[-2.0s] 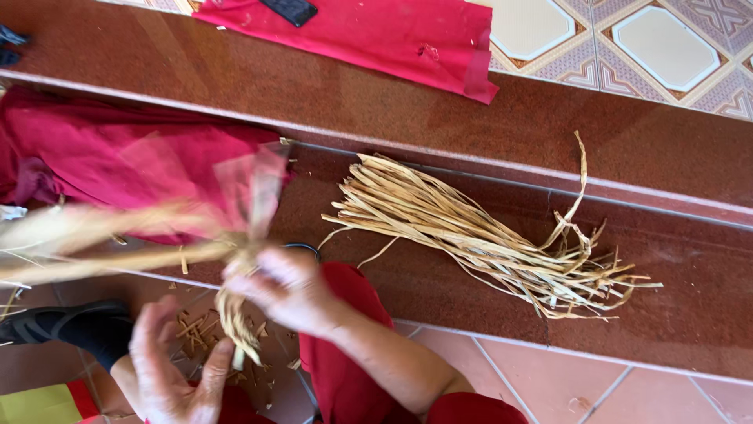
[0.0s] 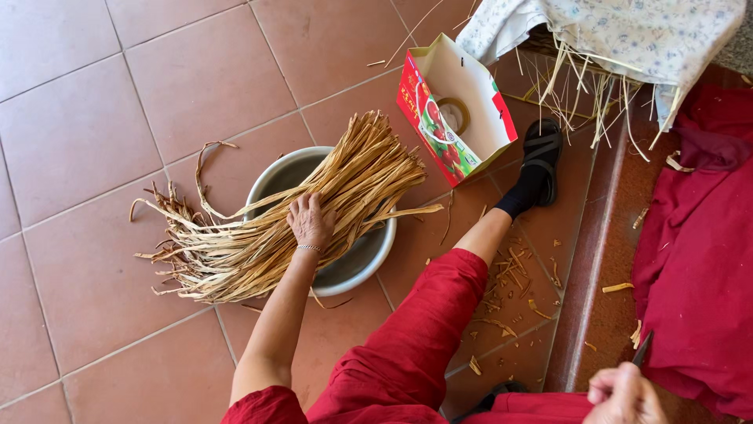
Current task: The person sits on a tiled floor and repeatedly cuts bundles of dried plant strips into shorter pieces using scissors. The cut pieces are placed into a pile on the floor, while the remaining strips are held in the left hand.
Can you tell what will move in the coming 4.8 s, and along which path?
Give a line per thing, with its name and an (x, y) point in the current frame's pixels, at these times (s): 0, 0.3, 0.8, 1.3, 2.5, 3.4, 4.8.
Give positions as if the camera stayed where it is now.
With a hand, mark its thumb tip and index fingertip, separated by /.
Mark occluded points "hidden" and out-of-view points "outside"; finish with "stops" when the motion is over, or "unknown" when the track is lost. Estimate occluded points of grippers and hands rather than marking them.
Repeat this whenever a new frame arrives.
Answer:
black-handled scissors: (642, 351) (642, 351) (642, 351) (642, 351) (642, 351) (642, 351) (594, 366)
small bunch of dried plant strips: hidden hidden hidden (315, 199) (425, 341) (430, 346) (434, 334)
left hand: (535, 152)/(535, 143) (561, 132)/(566, 122) (536, 129)/(535, 122) (363, 157)/(355, 147) (496, 354)/(503, 346) (500, 361)/(497, 368) (494, 320)/(490, 320)
right hand: (620, 372)/(599, 390) (599, 358)/(581, 377) (561, 337)/(557, 351) (549, 338)/(549, 355) (464, 341)/(455, 335) (466, 348)/(454, 341) (569, 354)/(597, 366)

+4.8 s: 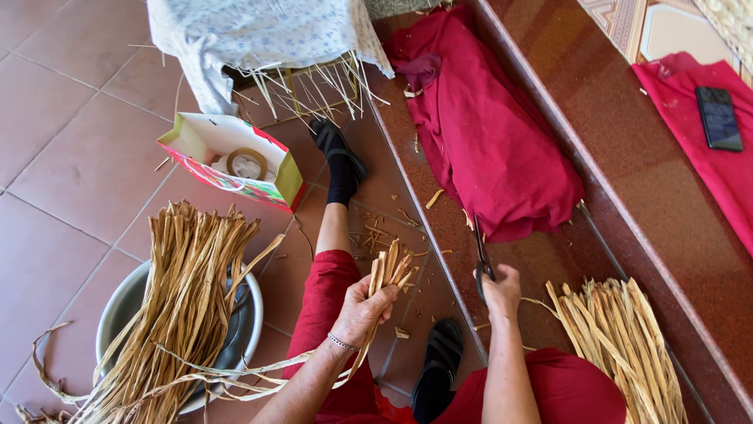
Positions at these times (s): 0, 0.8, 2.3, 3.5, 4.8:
black-handled scissors: (482, 261) (433, 276) (421, 275) (421, 273) (415, 275)
small bunch of dried plant strips: (359, 336) (364, 275) (361, 295) stops
left hand: (393, 287)/(392, 289) (397, 227)/(397, 230) (392, 250)/(390, 249) (391, 249)/(392, 262) (382, 234)/(385, 227)
right hand: (478, 265)/(502, 258) (438, 287)/(418, 236) (428, 281)/(410, 283) (428, 281)/(406, 275) (420, 284)/(404, 261)

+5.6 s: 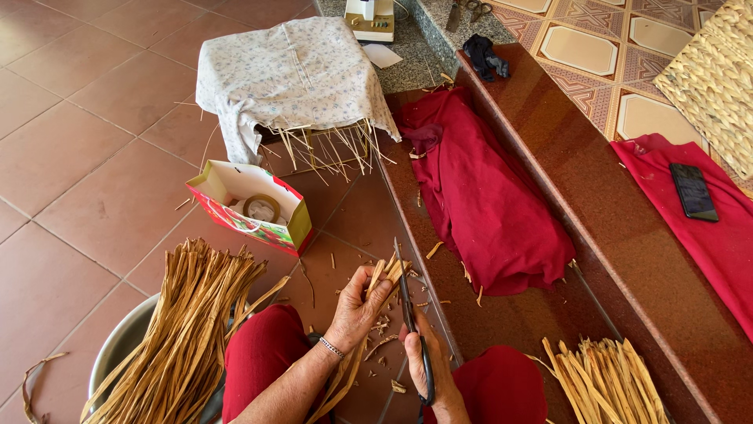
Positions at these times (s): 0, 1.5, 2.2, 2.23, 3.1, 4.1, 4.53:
black-handled scissors: (411, 320) (411, 321) (423, 317) (423, 317) (411, 323) (445, 317) (459, 319)
small bunch of dried plant strips: (359, 336) (362, 340) (359, 340) (359, 340) (360, 340) (360, 343) (363, 350)
left hand: (386, 285)/(385, 281) (396, 298)/(401, 297) (390, 293)/(394, 287) (390, 292)/(394, 287) (393, 292)/(392, 298) (396, 299)/(398, 290) (396, 303)/(400, 297)
right hand: (416, 332)/(409, 305) (418, 326)/(400, 319) (424, 324)/(410, 306) (424, 324)/(409, 306) (417, 330)/(399, 317) (436, 311)/(436, 307) (455, 330)/(468, 307)

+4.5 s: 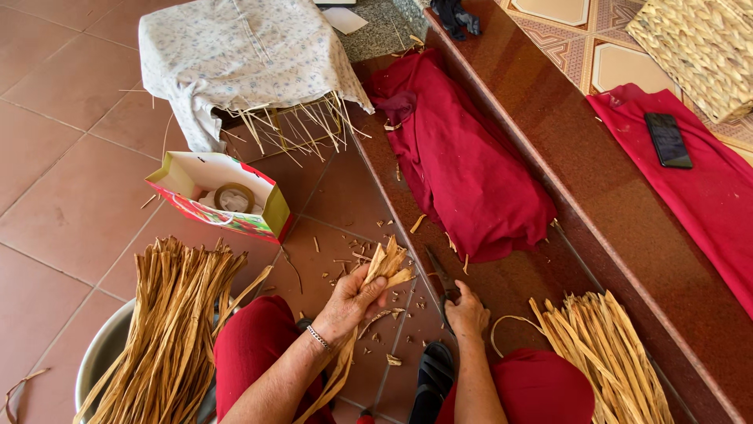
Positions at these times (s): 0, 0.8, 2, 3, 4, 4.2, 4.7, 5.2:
black-handled scissors: (447, 289) (472, 296) (472, 296) (472, 296) (472, 296) (464, 288) stops
small bunch of dried plant strips: (355, 330) (366, 336) (394, 282) (399, 285) (328, 272) (338, 276) (338, 273) (335, 280)
left hand: (384, 280)/(387, 274) (408, 301)/(411, 305) (443, 340)/(442, 305) (284, 212)/(299, 210) (337, 233)/(368, 238) (348, 248)/(377, 251) (345, 243)/(373, 253) (360, 240)/(361, 252)
right hand: (445, 298)/(456, 274) (471, 251)/(464, 238) (438, 261)/(431, 263) (479, 290)/(471, 292) (438, 289)/(445, 283) (468, 297)/(479, 276) (465, 308)/(478, 289) (467, 282)/(458, 276)

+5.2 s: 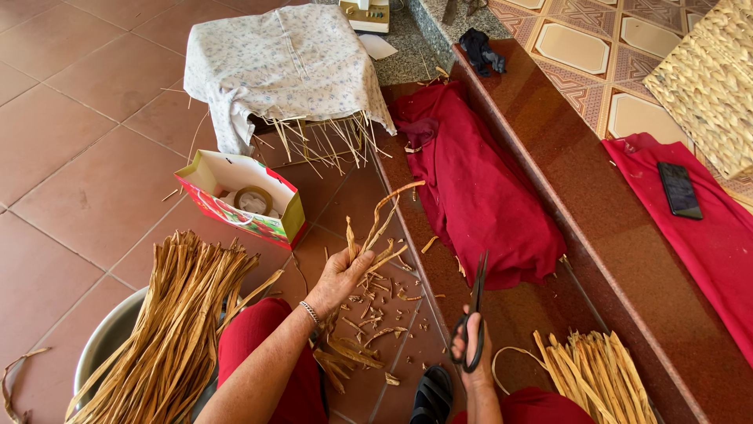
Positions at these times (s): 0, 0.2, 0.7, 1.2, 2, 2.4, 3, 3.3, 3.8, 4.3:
black-handled scissors: (474, 316) (433, 328) (401, 339) (411, 333) (421, 330) (425, 328) (399, 333) (396, 327) (427, 322) (444, 312)
small bunch of dried plant strips: (341, 292) (339, 292) (342, 302) (342, 301) (343, 304) (347, 313) (335, 299) (334, 304) (333, 298) (318, 300)
left hand: (370, 255)/(369, 267) (368, 252)/(363, 267) (376, 265)/(370, 272) (372, 261)/(371, 273) (380, 277)/(383, 275) (385, 288)/(380, 298) (354, 259)/(379, 279) (354, 270)/(377, 300) (347, 268)/(368, 288) (342, 270)/(353, 276)
right hand: (471, 308)/(462, 303) (462, 339)/(420, 310) (409, 350)/(391, 322) (413, 342)/(398, 325) (421, 336)/(410, 318) (432, 334)/(419, 315) (426, 337)/(384, 322) (424, 329)/(377, 319) (420, 313)/(413, 317) (441, 325)/(455, 300)

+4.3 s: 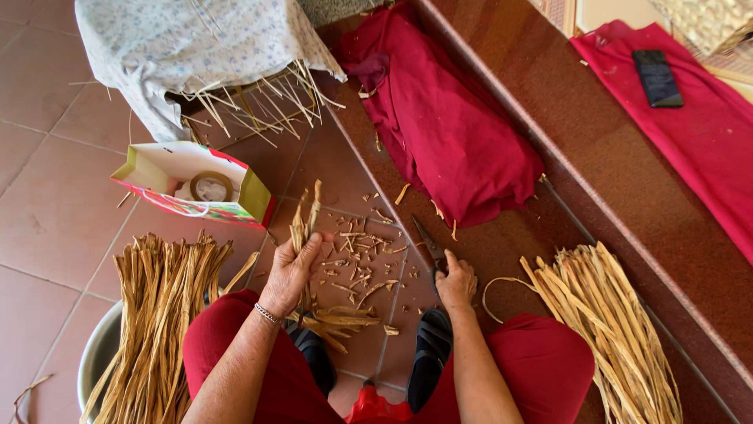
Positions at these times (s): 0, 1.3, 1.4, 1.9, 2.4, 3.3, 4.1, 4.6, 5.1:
small bunch of dried plant strips: (301, 273) (497, 265) (580, 295) (625, 418) outside hidden hidden hidden hidden
left hand: (319, 238)/(332, 242) (337, 271)/(335, 222) (335, 263)/(340, 229) (342, 264)/(352, 255) (341, 264)/(351, 257) (245, 300)/(252, 294) (218, 314)/(201, 309) (217, 316)/(208, 317) (237, 321)/(242, 334)
right hand: (435, 269)/(445, 242) (468, 257)/(462, 256) (576, 290)/(558, 285) outside outside (527, 295)/(517, 316) (436, 256)/(433, 267) (422, 265)/(421, 275) (402, 281)/(396, 287)

